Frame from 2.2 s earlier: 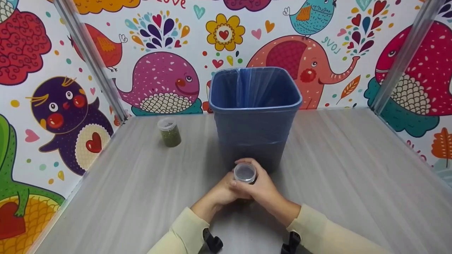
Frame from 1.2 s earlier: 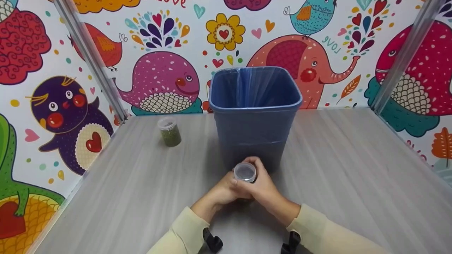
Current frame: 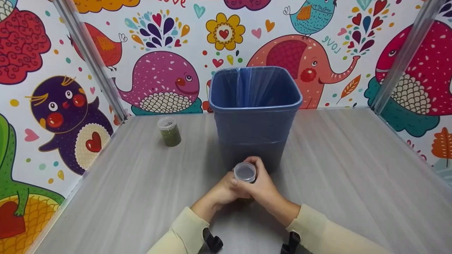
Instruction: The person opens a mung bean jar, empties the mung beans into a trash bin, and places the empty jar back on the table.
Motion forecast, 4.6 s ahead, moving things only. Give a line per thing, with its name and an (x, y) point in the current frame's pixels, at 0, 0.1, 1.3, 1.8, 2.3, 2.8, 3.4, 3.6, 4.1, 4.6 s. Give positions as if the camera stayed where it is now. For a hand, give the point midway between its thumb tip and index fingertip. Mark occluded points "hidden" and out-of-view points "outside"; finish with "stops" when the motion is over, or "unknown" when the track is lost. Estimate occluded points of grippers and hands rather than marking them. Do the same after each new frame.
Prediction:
clear round plastic lid: (244, 171) (244, 172) (245, 171) (244, 171) (247, 163) (252, 159) (259, 159) (261, 157) (263, 150) (275, 166)
right hand: (237, 175) (237, 175) (236, 174) (237, 175) (239, 166) (245, 163) (250, 162) (251, 161) (253, 152) (268, 174)

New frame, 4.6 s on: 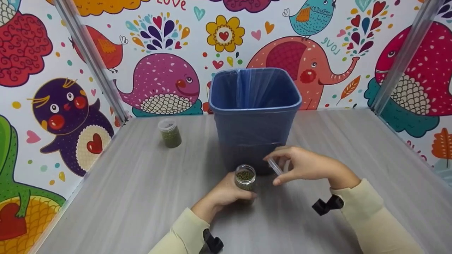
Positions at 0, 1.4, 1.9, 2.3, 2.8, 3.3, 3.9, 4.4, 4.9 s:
clear round plastic lid: (275, 167) (333, 150) (339, 152) (339, 152) (340, 152) (339, 151) (344, 153) stops
right hand: (268, 175) (327, 154) (335, 156) (336, 157) (337, 155) (338, 155) (344, 136) (339, 109) (313, 105)

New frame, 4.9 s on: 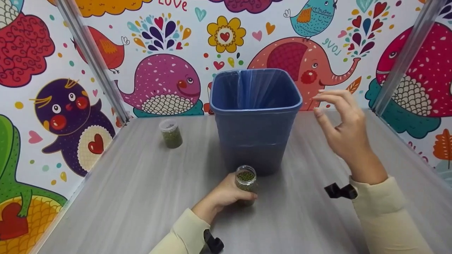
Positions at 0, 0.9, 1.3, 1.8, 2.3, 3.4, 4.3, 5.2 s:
tall clear mung bean jar: (246, 186) (245, 186) (244, 186) (217, 164) (191, 140) (204, 76) (217, 79) (217, 79)
left hand: (256, 194) (255, 195) (253, 194) (230, 172) (201, 131) (215, 77) (226, 80) (226, 80)
right hand: (314, 106) (277, 114) (280, 118) stops

